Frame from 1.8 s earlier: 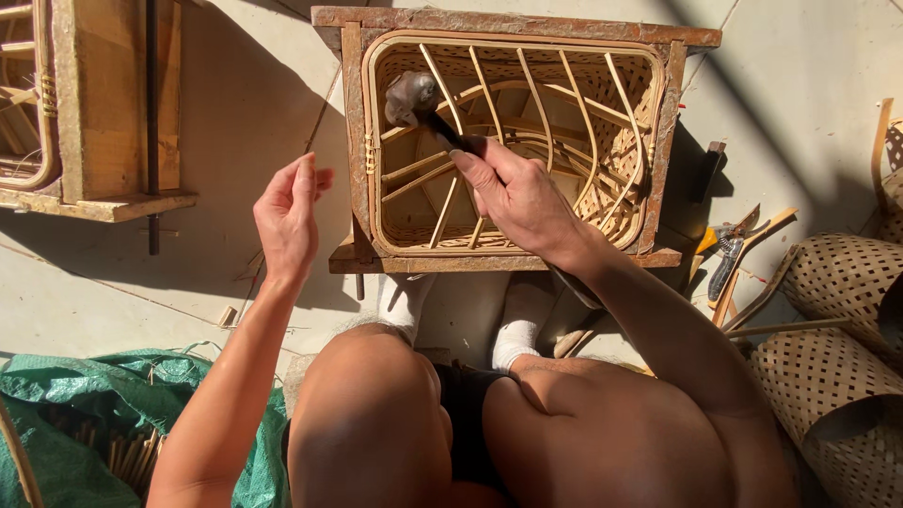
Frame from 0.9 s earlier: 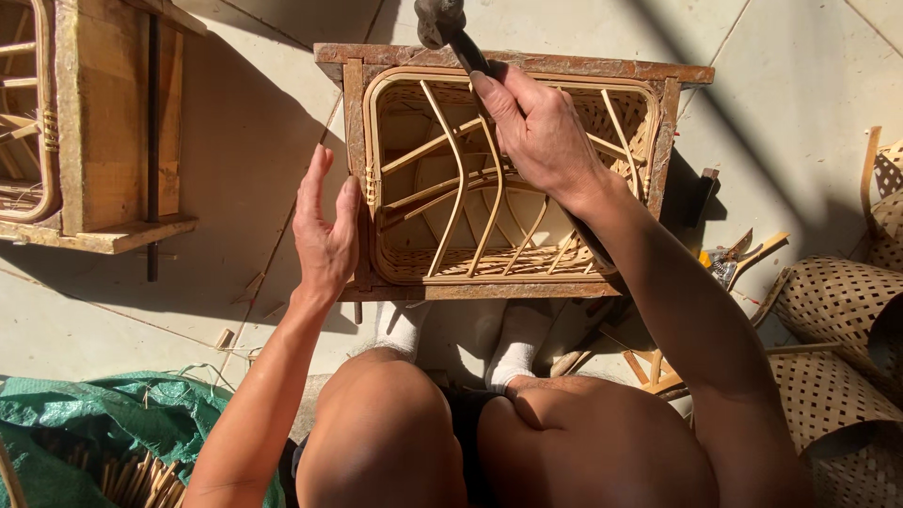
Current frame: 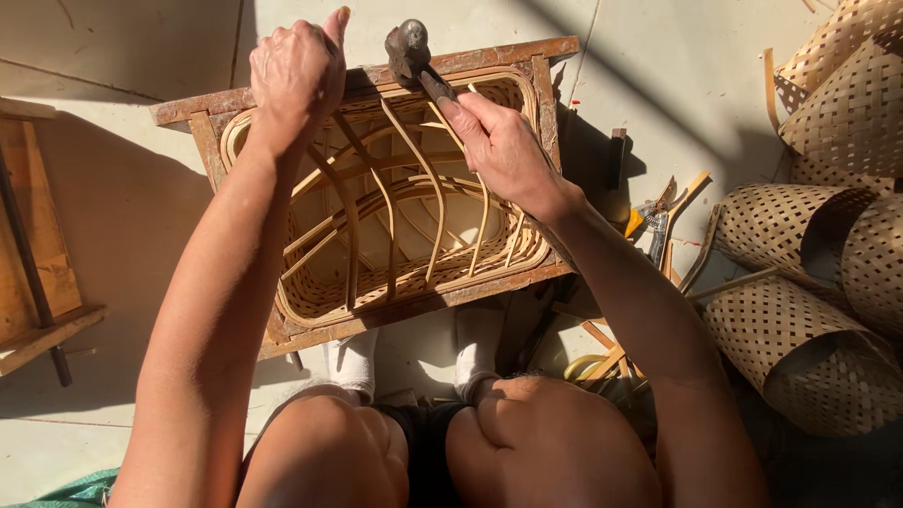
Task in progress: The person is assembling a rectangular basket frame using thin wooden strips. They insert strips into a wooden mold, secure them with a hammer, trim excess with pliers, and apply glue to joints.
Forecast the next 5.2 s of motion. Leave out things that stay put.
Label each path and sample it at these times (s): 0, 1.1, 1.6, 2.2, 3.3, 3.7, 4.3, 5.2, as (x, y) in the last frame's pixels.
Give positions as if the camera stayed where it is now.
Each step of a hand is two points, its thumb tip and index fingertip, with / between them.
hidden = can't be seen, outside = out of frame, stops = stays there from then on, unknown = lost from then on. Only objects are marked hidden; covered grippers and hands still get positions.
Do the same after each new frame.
wooden mold with woven basket: (395, 198) (387, 190) (394, 200) (416, 222) (403, 238) (382, 211) (428, 186) (408, 212)
wooden-handled hammer: (463, 121) (557, 123) (585, 185) (605, 256) (637, 250) (593, 187) (583, 316) (577, 289)
left hand: (338, 11)/(322, 69) (387, 7)/(356, 63) (378, 53)/(368, 58) (358, 354)/(354, 317) (281, 329)/(235, 288) (358, 297)/(306, 262) (315, 221)/(291, 169) (320, 295)/(287, 251)
right hand: (450, 104)/(451, 130) (551, 93)/(545, 125) (584, 161)/(575, 185) (601, 245)/(584, 243) (613, 241)/(616, 219) (580, 164)/(581, 160) (568, 305)/(565, 287) (561, 273)/(560, 240)

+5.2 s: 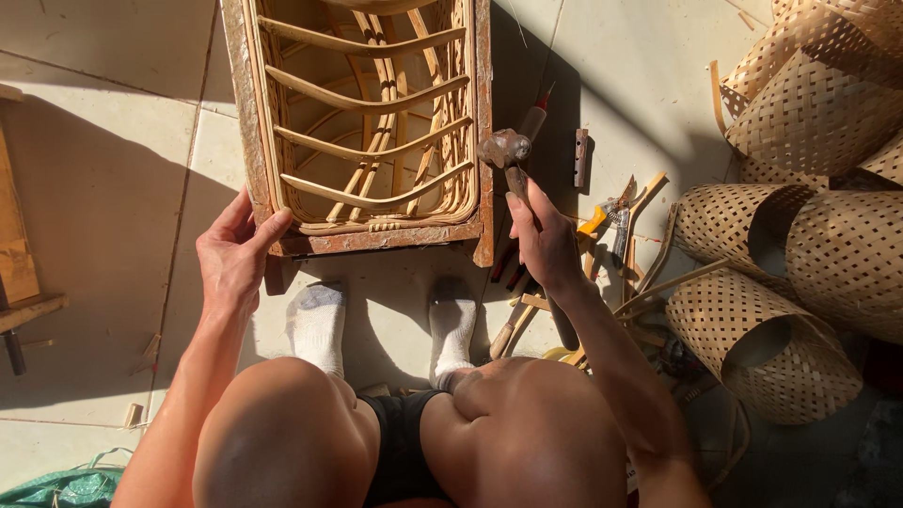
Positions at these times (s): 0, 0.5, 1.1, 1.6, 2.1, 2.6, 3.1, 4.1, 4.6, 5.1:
wooden mold with woven basket: (367, 107) (371, 98) (356, 61) (348, 60) (340, 70) (341, 81) (347, 83) (356, 113) (359, 94) (346, 82)
wooden-handled hammer: (529, 219) (524, 232) (308, 133) (309, 70) (513, 146) (268, 10) (468, 82) (446, 262) (525, 311) (510, 318)
left hand: (284, 213)/(256, 174) (274, 199)/(259, 173) (276, 195)/(251, 166) (270, 171)/(244, 144) (329, 233)/(308, 189) (325, 252)/(306, 209) (318, 249)/(332, 212) (280, 220)/(255, 184) (359, 266)/(367, 243) (316, 241)/(304, 199)
right hand: (513, 201)/(513, 175) (500, 231)/(499, 205) (280, 131)/(263, 87) (281, 68)/(269, 29) (487, 124)/(480, 104) outside (444, 72)/(438, 74) (439, 273)/(427, 234) (454, 398)/(478, 317) (465, 409)/(489, 329)

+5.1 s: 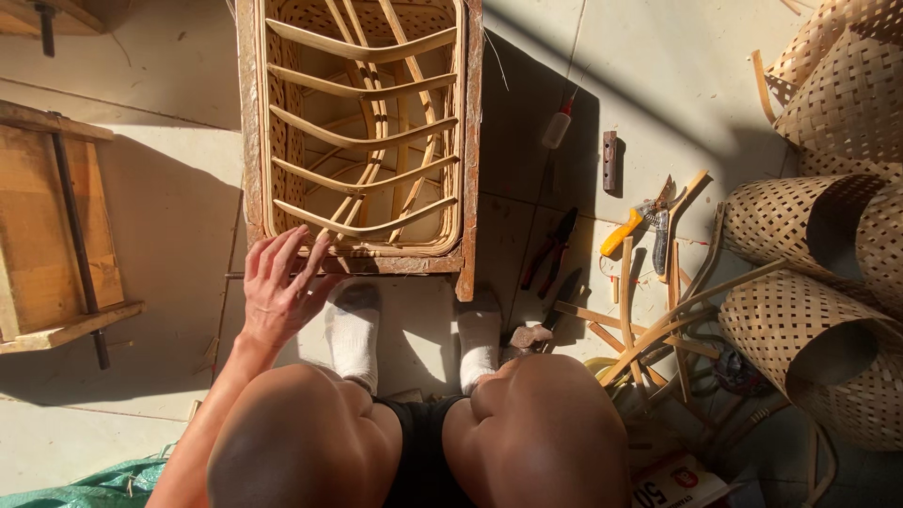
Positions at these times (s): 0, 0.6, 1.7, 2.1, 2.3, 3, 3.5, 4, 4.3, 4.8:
wooden mold with woven basket: (361, 124) (336, 150) (331, 130) (333, 129) (334, 131) (311, 121) (311, 121) (311, 121) (311, 121) (302, 122)
wooden-handled hammer: (531, 343) (513, 327) stops
red-handled pliers: (550, 254) (548, 250) (398, 226) (394, 225) (394, 224) (376, 226) (403, 236) (373, 212) (350, 219) (313, 202)
left hand: (339, 271)/(326, 234) (343, 260)/(339, 277) (329, 242)/(324, 270) (331, 240)/(327, 267) (329, 239)/(327, 265) (289, 252)/(272, 256) (329, 211)/(321, 191) (308, 256)/(303, 266) (346, 249)/(341, 267) (344, 241)/(340, 266)
right hand: (481, 440)/(506, 358) (531, 273)/(579, 243) (436, 237)/(415, 219) (432, 228)/(427, 213) (429, 226)/(418, 212) (410, 243)/(381, 219) (438, 252)/(410, 232) (405, 238)/(388, 207) (372, 226)/(373, 204) (344, 213)/(350, 195)

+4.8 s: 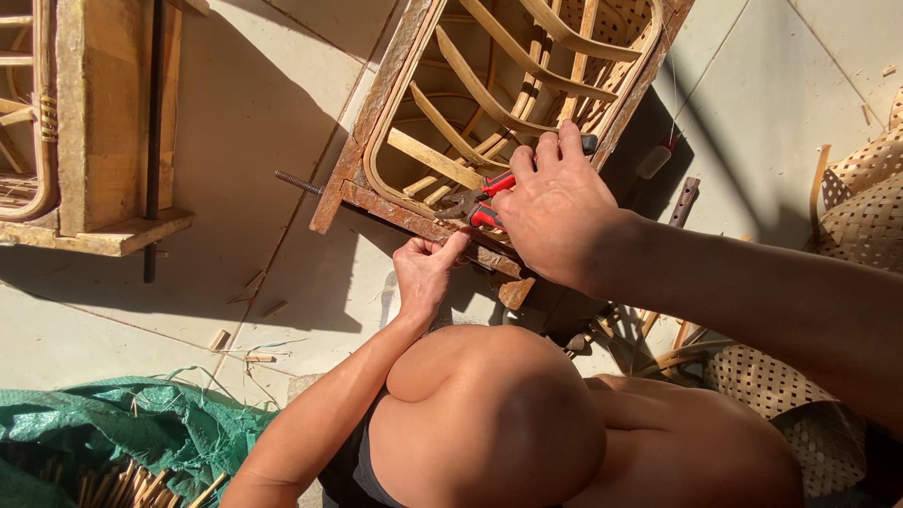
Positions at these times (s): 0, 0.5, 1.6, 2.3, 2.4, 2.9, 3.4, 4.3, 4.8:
wooden mold with woven basket: (505, 116) (500, 114) (497, 111) (491, 104) (492, 94) (486, 74) (482, 84) (510, 157) (532, 176)
wooden-handled hammer: (576, 344) (576, 344) (576, 344) (576, 344) (576, 344) (576, 344) (576, 344) (576, 344) (588, 389)
red-handled pliers: (488, 200) (482, 202) (503, 205) (422, 155) (405, 162) (401, 158) (398, 169) (592, 273) (565, 268)
left hand: (462, 232)/(444, 254) (460, 230)/(444, 253) (464, 223)/(452, 250) (395, 207)/(373, 233) (396, 207)/(375, 234) (413, 212)/(381, 235) (413, 210)/(383, 233) (433, 268)/(468, 247) (475, 279)/(506, 250)
right hand: (533, 229)/(536, 210) (530, 231)/(529, 201) (544, 218)/(536, 206) (478, 170)/(479, 145) (457, 163)/(457, 130) (448, 154)/(435, 113) (437, 163)/(446, 131) (583, 283)/(589, 295) (603, 401)/(619, 388)

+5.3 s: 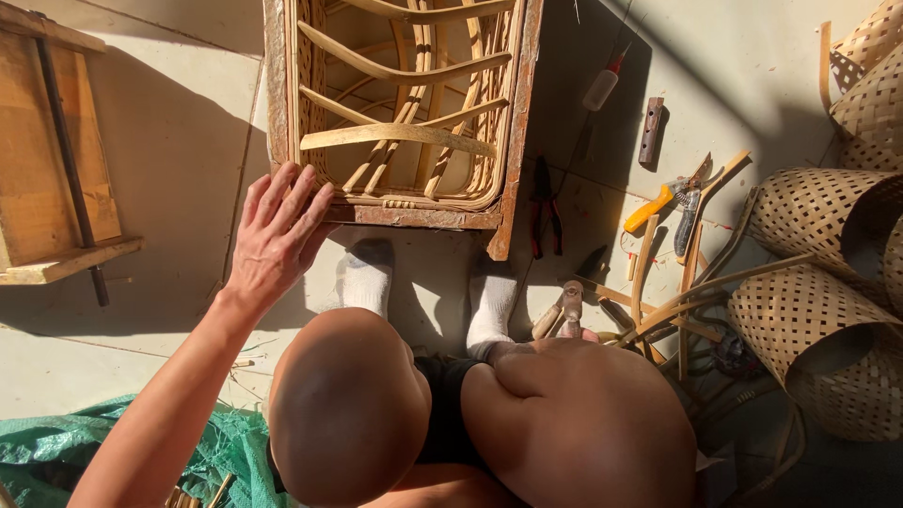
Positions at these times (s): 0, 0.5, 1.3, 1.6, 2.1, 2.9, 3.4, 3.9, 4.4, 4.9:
wooden mold with woven basket: (404, 104) (395, 95) (393, 81) (399, 69) (402, 56) (398, 79) (396, 79) (400, 72) (395, 69) (393, 61)
wooden-handled hammer: (571, 319) (530, 254) (448, 245) (378, 233) (315, 182) (438, 233) (351, 201) (495, 240) (556, 240) (534, 202)
left hand: (330, 223)/(323, 182) (319, 215)/(336, 183) (286, 185)/(266, 157) (217, 186)/(254, 166) (212, 190)/(254, 168) (241, 188)/(250, 161) (237, 191)/(245, 162) (325, 208)/(279, 159) (342, 211)/(339, 160) (346, 222)/(340, 171)
right hand: (497, 417)/(500, 392) (520, 258)/(525, 227) (444, 245)/(423, 208) (373, 238)/(341, 198) (302, 179)/(291, 145) (429, 241)/(412, 197) (359, 223)/(339, 177) (482, 248)/(470, 204) (539, 235)/(544, 205) (527, 205)/(535, 177)

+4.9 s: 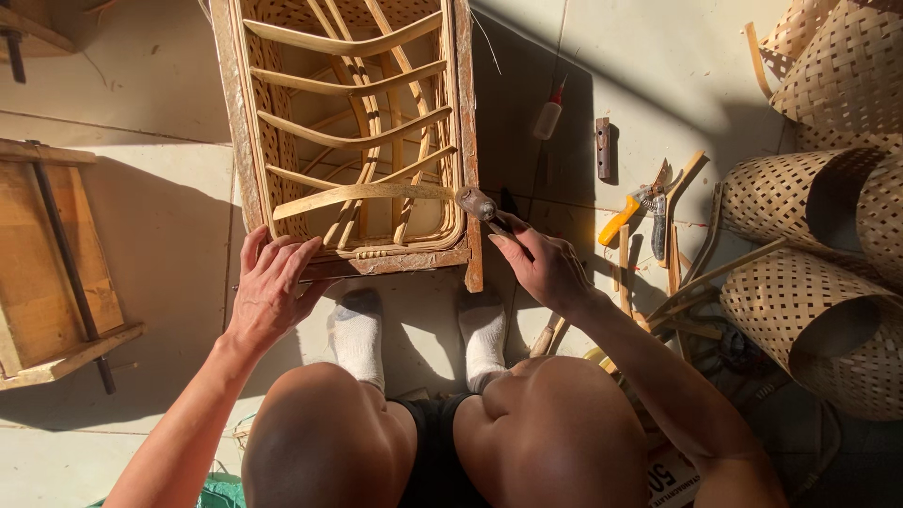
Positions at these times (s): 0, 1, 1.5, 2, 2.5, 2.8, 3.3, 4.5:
wooden mold with woven basket: (353, 127) (345, 105) (351, 103) (363, 106) (362, 117) (340, 127) (352, 130) (350, 136)
wooden-handled hammer: (508, 234) outside outside outside (375, 135) (576, 271) (578, 276) (570, 289)
left hand: (330, 280)/(316, 234) (284, 255)/(239, 208) (280, 223)/(234, 187) (279, 219)/(238, 184) (284, 225)/(236, 193) (326, 279)/(281, 246) (354, 294)/(325, 255) (268, 253)/(229, 217)
right hand: (499, 239)/(502, 212) outside outside outside/(255, 1) (392, 133)/(386, 107) (563, 266)/(567, 265) (568, 280)/(580, 267) (533, 245)/(533, 226)

